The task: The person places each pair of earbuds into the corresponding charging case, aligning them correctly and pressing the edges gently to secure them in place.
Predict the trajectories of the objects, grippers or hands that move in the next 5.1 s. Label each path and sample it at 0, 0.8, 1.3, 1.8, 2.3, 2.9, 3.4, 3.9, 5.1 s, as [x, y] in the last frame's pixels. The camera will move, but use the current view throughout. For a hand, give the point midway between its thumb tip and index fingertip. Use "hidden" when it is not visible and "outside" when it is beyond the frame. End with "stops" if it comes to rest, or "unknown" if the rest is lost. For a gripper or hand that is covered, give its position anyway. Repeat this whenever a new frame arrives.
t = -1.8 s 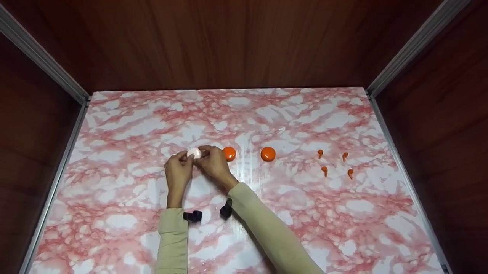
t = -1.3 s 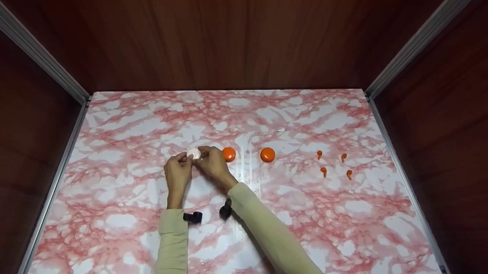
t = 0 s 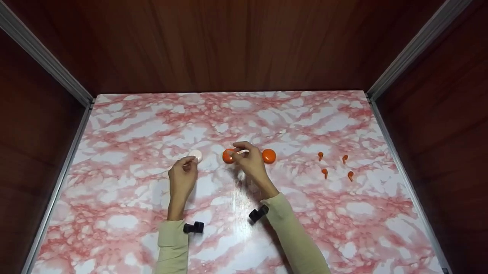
orange round charging case: [228, 156] [228, 156] [228, 156] [228, 156] [229, 156] [232, 157] [237, 165] [241, 172] [242, 174]
left hand: [201, 156] [219, 152] [223, 151] [226, 152] [228, 153] [231, 155] [239, 163] [245, 169] [249, 173]
right hand: [234, 147] [247, 150] [243, 151] [240, 151] [238, 153] [241, 155] [247, 164] [249, 169] [248, 167]

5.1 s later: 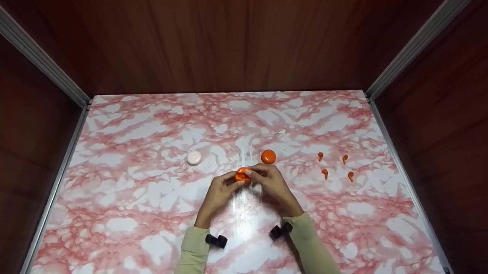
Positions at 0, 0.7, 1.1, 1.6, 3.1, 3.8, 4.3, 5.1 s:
orange earbud: [320, 156] [320, 156] [320, 156] [320, 156] [320, 156] [319, 156] [303, 157] [271, 163]
right hand: [248, 168] [250, 168] [264, 160] [304, 151] [322, 154] [318, 152] [304, 154] [275, 159]

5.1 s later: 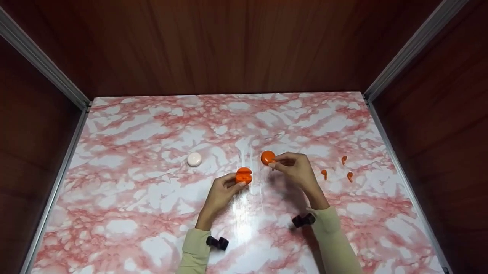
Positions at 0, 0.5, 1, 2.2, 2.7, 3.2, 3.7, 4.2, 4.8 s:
orange earbud: [271, 164] [257, 168] [245, 173] [240, 176] [239, 176] [239, 176] hidden hidden hidden
right hand: [275, 160] [259, 164] [248, 169] [245, 172] [244, 173] [246, 172] [262, 161] [289, 149] [328, 147]

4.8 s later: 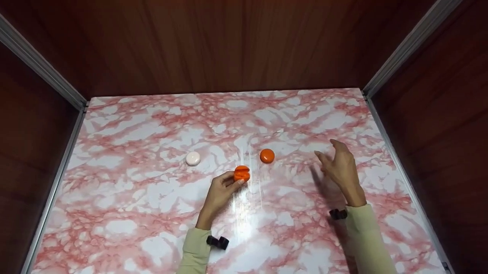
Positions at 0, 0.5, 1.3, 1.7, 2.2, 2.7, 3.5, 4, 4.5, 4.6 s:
orange earbud: [343, 156] [343, 156] [343, 156] [344, 156] [343, 156] [342, 152] [320, 147] [299, 153] [281, 156] [278, 157]
right hand: [327, 144] [339, 149] [344, 157] [343, 157] [346, 156] [345, 151] [321, 144] [303, 147] [286, 150] [282, 151]

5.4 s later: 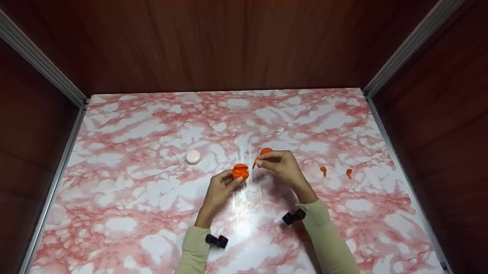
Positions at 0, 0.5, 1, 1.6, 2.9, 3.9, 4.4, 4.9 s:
orange earbud: [255, 164] [250, 168] [246, 172] [245, 174] hidden hidden hidden hidden
right hand: [260, 159] [253, 163] [250, 168] [250, 169] [247, 164] [248, 167] stops

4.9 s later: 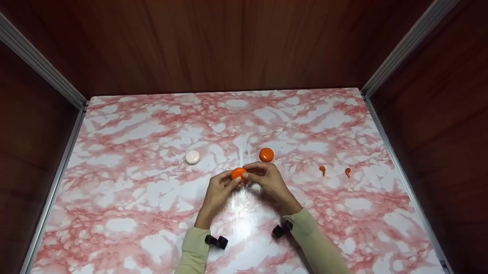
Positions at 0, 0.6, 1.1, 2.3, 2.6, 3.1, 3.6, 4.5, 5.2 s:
orange round charging case: [239, 174] [237, 168] [232, 158] [230, 152] stops
left hand: [244, 172] [239, 166] [233, 157] [231, 152] [231, 152] [233, 149] [252, 149] [265, 150] [267, 151]
right hand: [247, 168] [245, 164] [239, 156] [238, 149] [238, 148] [245, 146] [271, 143] [275, 149] [275, 149]

